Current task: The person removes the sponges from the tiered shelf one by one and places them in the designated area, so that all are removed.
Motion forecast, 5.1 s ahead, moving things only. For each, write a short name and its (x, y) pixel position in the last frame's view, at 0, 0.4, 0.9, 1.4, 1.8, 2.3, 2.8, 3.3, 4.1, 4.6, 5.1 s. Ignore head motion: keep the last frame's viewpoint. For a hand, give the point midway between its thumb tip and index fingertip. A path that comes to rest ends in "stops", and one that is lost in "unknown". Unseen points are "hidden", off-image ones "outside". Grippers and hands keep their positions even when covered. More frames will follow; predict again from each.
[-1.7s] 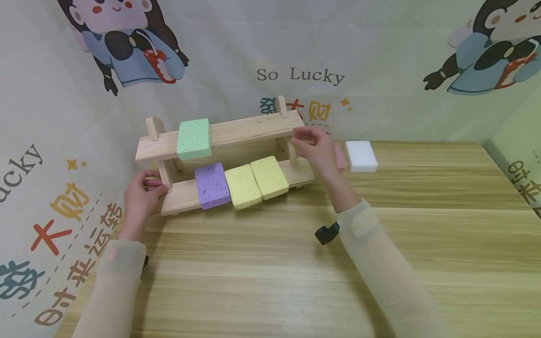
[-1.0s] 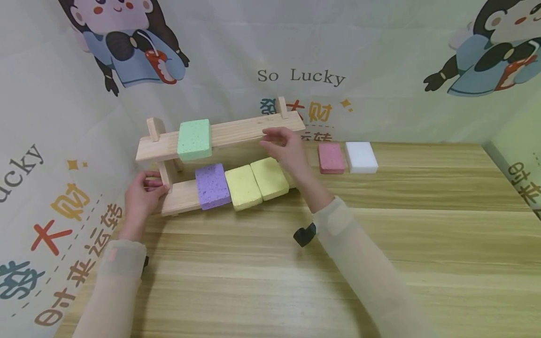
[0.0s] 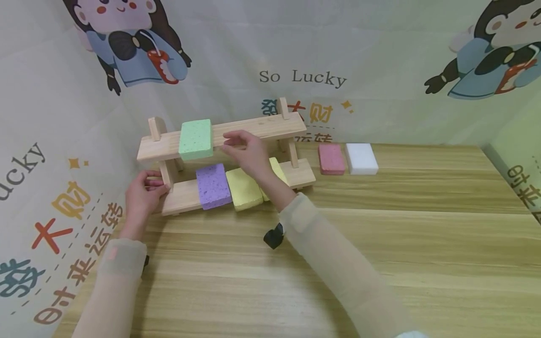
green sponge: (196, 138) (196, 138) (195, 137) (192, 142) (193, 145) (199, 143) (213, 140) (230, 138) (254, 136) (273, 136) (298, 135)
right hand: (221, 144) (210, 145) (207, 146) (211, 150) (212, 153) (219, 151) (231, 149) (248, 148) (269, 146) (287, 147) (307, 148)

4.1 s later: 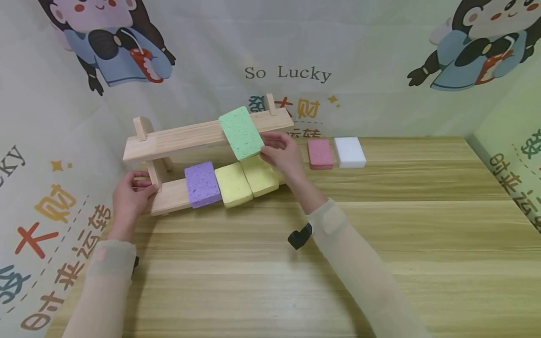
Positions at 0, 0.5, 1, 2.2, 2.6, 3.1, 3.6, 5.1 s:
green sponge: (242, 133) (261, 133) (285, 131) (347, 125) (362, 125) (376, 130) (382, 133) (382, 151)
right hand: (257, 143) (275, 144) (295, 144) (349, 140) (364, 142) (375, 146) (380, 149) (382, 162)

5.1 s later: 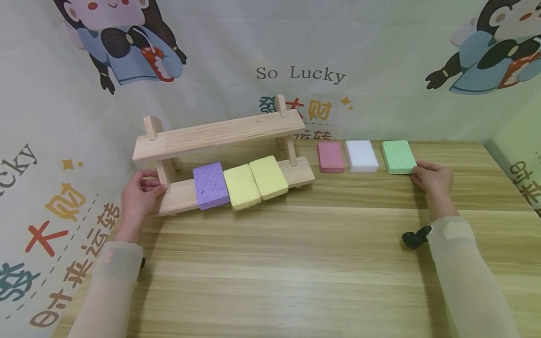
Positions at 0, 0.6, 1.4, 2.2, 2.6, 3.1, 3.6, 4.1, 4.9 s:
right hand: (396, 166) (400, 163) (389, 158) (359, 159) (341, 162) (324, 165) (305, 170) (286, 175) (278, 178)

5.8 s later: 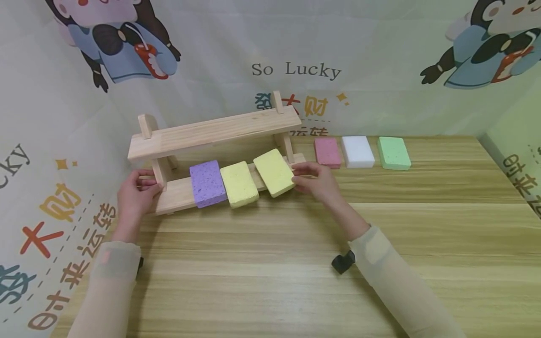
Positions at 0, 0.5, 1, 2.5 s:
yellow sponge: (275, 173) (285, 172) (301, 172) (354, 173)
right hand: (285, 173) (296, 172) (311, 174) (356, 177)

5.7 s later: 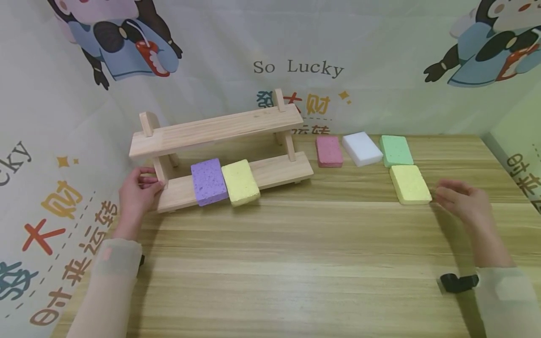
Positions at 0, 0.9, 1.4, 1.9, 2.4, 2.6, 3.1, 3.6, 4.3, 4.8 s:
right hand: (417, 184) (399, 173) (374, 172) (346, 175) (320, 178) (311, 179) (289, 181) (274, 182) (255, 184) (253, 185)

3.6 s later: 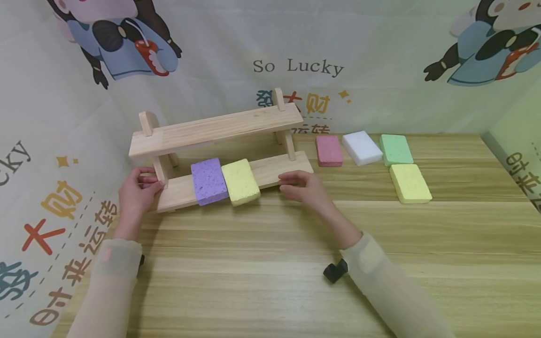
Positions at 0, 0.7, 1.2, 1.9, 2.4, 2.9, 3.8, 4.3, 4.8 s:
yellow sponge: (240, 182) (240, 182) (241, 182) (257, 182) (276, 178) (296, 174) (325, 171) (347, 172) (366, 178)
right hand: (274, 182) (255, 184) (253, 184) (270, 185) (287, 184) (305, 181) (331, 179) (350, 181) (366, 183)

